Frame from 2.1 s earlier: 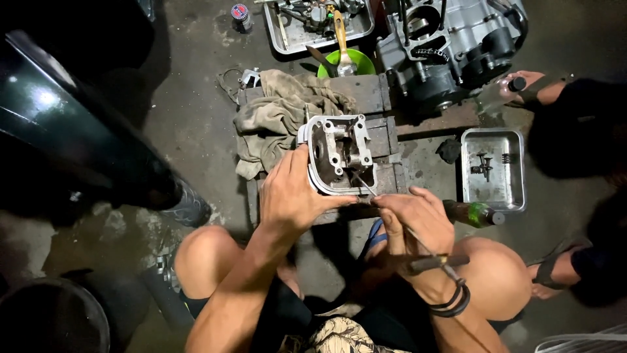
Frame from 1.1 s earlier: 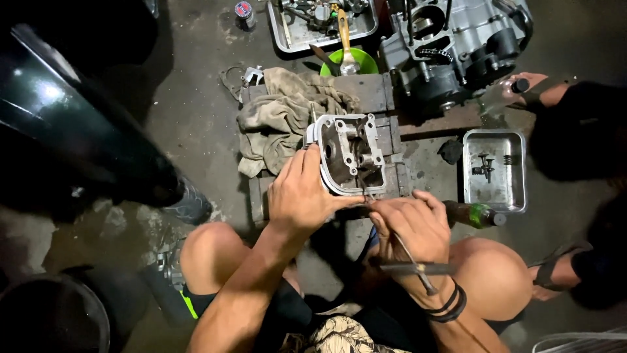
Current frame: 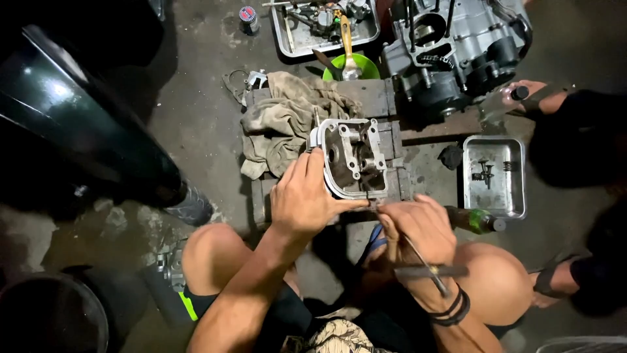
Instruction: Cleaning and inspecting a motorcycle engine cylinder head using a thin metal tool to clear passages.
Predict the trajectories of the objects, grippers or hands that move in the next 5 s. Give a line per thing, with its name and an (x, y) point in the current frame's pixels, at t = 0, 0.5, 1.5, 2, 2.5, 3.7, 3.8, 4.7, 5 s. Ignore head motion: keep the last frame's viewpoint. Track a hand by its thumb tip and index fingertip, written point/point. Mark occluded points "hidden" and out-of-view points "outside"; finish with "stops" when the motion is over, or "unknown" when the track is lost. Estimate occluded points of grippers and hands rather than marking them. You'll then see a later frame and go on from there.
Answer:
silver engine cylinder head: (350, 158) (349, 159) (350, 158) (351, 159) (350, 159) (346, 158) (348, 157) (340, 149) (329, 167)
thin metal T-handle tool: (409, 242) (413, 241) (416, 241) (408, 238) (415, 241) (423, 245) (415, 235) (467, 231) (457, 230)
left hand: (371, 200)/(321, 151) (371, 201)/(322, 152) (371, 201)/(322, 152) (372, 200)/(322, 152) (370, 203)/(323, 152) (366, 204)/(321, 154) (368, 202)/(321, 152) (350, 192)/(310, 148) (325, 218)/(295, 155)
right hand: (379, 214)/(378, 208) (382, 211)/(381, 206) (387, 213)/(381, 210) (379, 211)/(376, 205) (387, 214)/(381, 208) (394, 221)/(385, 214) (387, 207)/(379, 205) (450, 215)/(444, 200) (437, 212)/(437, 201)

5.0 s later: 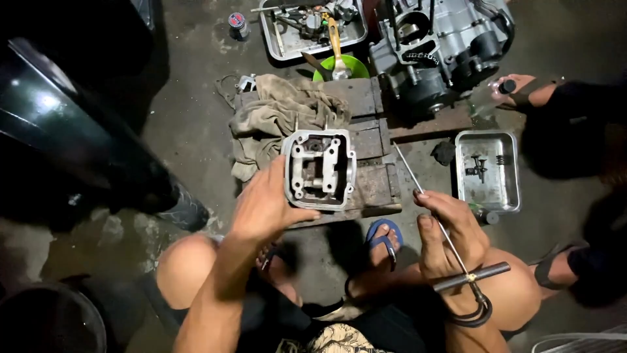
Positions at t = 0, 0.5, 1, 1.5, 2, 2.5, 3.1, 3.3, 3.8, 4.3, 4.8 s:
silver engine cylinder head: (319, 170) (308, 168) (308, 168) (308, 168) (308, 168) (322, 169) (321, 152) (321, 150) (321, 147) (315, 153) (318, 152)
thin metal T-handle tool: (441, 226) (436, 232) (430, 283) (435, 290) (413, 245) (422, 195) (406, 126) (388, 133) (381, 118) (374, 117) (402, 102)
left hand: (316, 220)/(285, 159) (262, 163)/(254, 181) (254, 185)/(248, 166) (189, 235)/(181, 207) (269, 179)/(272, 160) (300, 174)/(287, 144) (303, 165)/(288, 133) (305, 161)/(289, 136) (304, 159)/(286, 140) (335, 171)/(304, 131) (307, 172)/(276, 129)
right hand: (421, 208)/(421, 198) (412, 215)/(414, 200) (403, 269)/(396, 255) (408, 277)/(397, 256) (395, 250)/(390, 217) (389, 178)/(388, 153) (411, 149)/(392, 140) (394, 144)/(387, 139) (388, 131)/(377, 90) (394, 141)/(368, 111) (411, 128)/(398, 97)

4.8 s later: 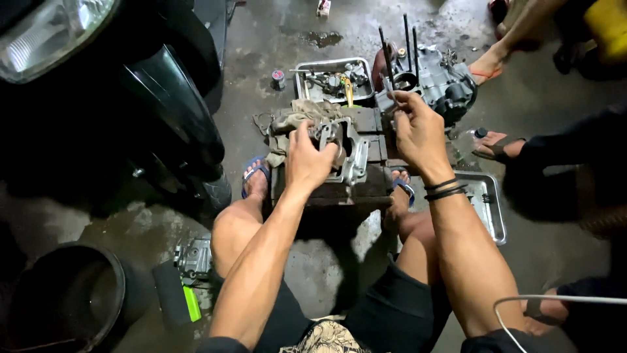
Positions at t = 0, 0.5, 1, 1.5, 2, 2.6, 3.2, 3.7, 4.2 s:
silver engine cylinder head: (337, 151) (334, 136) (333, 139) (334, 147) (323, 170) (330, 157) (328, 155) (333, 144) (334, 140)
thin metal T-handle tool: (394, 98) (393, 126) (396, 134) (399, 133) (395, 145) (388, 137) (384, 166) (384, 157) (393, 141)
left hand: (332, 148)/(313, 124) (311, 138)/(315, 130) (307, 146)/(313, 142) (287, 176)/(295, 173) (304, 149)/(315, 152) (305, 145)/(318, 153) (294, 118)/(309, 126) (325, 101)/(324, 102) (339, 101)/(334, 114)
right hand: (399, 113)/(392, 96) (372, 117)/(368, 122) (371, 115)/(371, 129) (369, 118)/(371, 129) (359, 144)/(370, 128) (367, 133)/(374, 136) (353, 159)/(361, 162) (351, 158)/(359, 156) (368, 136)/(373, 141)

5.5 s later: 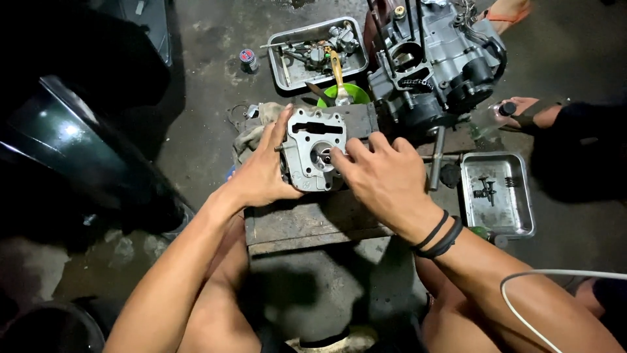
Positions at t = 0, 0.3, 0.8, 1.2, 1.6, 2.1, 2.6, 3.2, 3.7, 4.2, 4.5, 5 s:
silver engine cylinder head: (315, 150) (317, 149) (319, 150) (320, 149) (321, 150) (324, 147) (327, 150) (331, 152) (331, 148) stops
thin metal T-handle tool: (394, 158) (393, 161) (392, 159) (391, 159) (392, 156) (393, 159) (397, 163) (424, 186) (440, 189) (435, 189) stops
left hand: (307, 189)/(291, 98) (305, 192)/(295, 94) (302, 193)/(299, 96) (308, 194)/(298, 106) (302, 192)/(302, 98) (303, 188)/(304, 98) (306, 187)/(311, 100) (315, 191)/(320, 101) (315, 186)/(319, 96) stops
right hand: (344, 155)/(339, 152) (343, 150)/(342, 149) (342, 159)/(337, 153) (345, 170)/(340, 156) (346, 170)/(342, 152) (342, 168)/(341, 151) (350, 164)/(350, 158) (394, 175)/(388, 171) (407, 178)/(406, 172) (406, 177)/(403, 171) stops

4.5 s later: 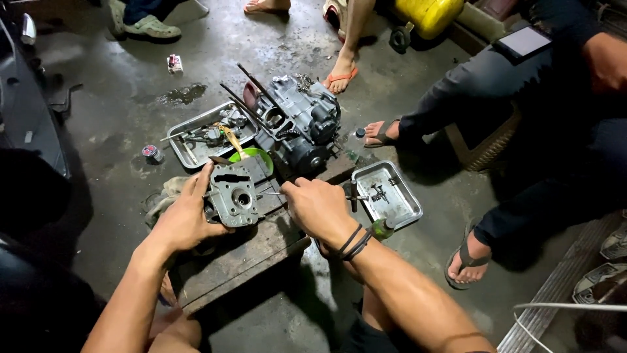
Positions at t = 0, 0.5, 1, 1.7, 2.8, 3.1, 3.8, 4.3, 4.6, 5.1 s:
silver engine cylinder head: (233, 195) (234, 195) (234, 195) (235, 195) (233, 195) (230, 195) (221, 198) (218, 200) stops
thin metal T-handle tool: (315, 196) (315, 196) (316, 196) (315, 196) (317, 196) (317, 199) (314, 200) (318, 200) (300, 202) (298, 204)
left hand: (229, 230)/(209, 160) (230, 230)/(211, 161) (232, 230)/(209, 161) (229, 230)/(209, 160) (229, 229)/(207, 158) (231, 229)/(204, 159) (225, 233)/(190, 164) (215, 211)/(175, 162) (239, 212)/(236, 191) (243, 210)/(238, 207)
right hand: (290, 193)/(291, 192) (289, 194)/(292, 195) (289, 195)/(292, 197) (291, 196)/(290, 197) (289, 200)/(290, 198) (289, 200)/(292, 200) (287, 205)/(290, 205) (291, 203)/(291, 201) (270, 208)/(273, 207) (271, 211)/(272, 209)

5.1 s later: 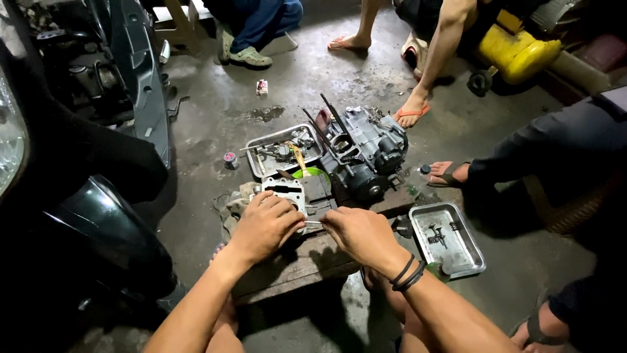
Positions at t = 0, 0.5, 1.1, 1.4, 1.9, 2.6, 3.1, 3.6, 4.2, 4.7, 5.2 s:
thin metal T-handle tool: (355, 225) (351, 224) (366, 221) (366, 221) (363, 222) (467, 178) (480, 193) (476, 204) (453, 207) (372, 251) (365, 239)
left hand: (304, 220)/(300, 217) (302, 220)/(297, 217) (251, 195)/(244, 204) (239, 213)/(236, 195) (245, 215)/(239, 217) (240, 201)/(235, 194) (244, 200)/(239, 195) (245, 200)/(240, 194) (244, 198)/(239, 193) (240, 195)/(242, 186) (308, 234)/(310, 227)
right hand: (329, 226)/(330, 225) (327, 224)/(331, 225) (341, 218)/(338, 214) (342, 218)/(341, 215) (338, 219)/(338, 217) (499, 164)/(469, 178) (511, 187)/(478, 199) (507, 197)/(473, 208) (476, 196)/(451, 207) (336, 254)/(353, 258) (332, 239)/(347, 244)

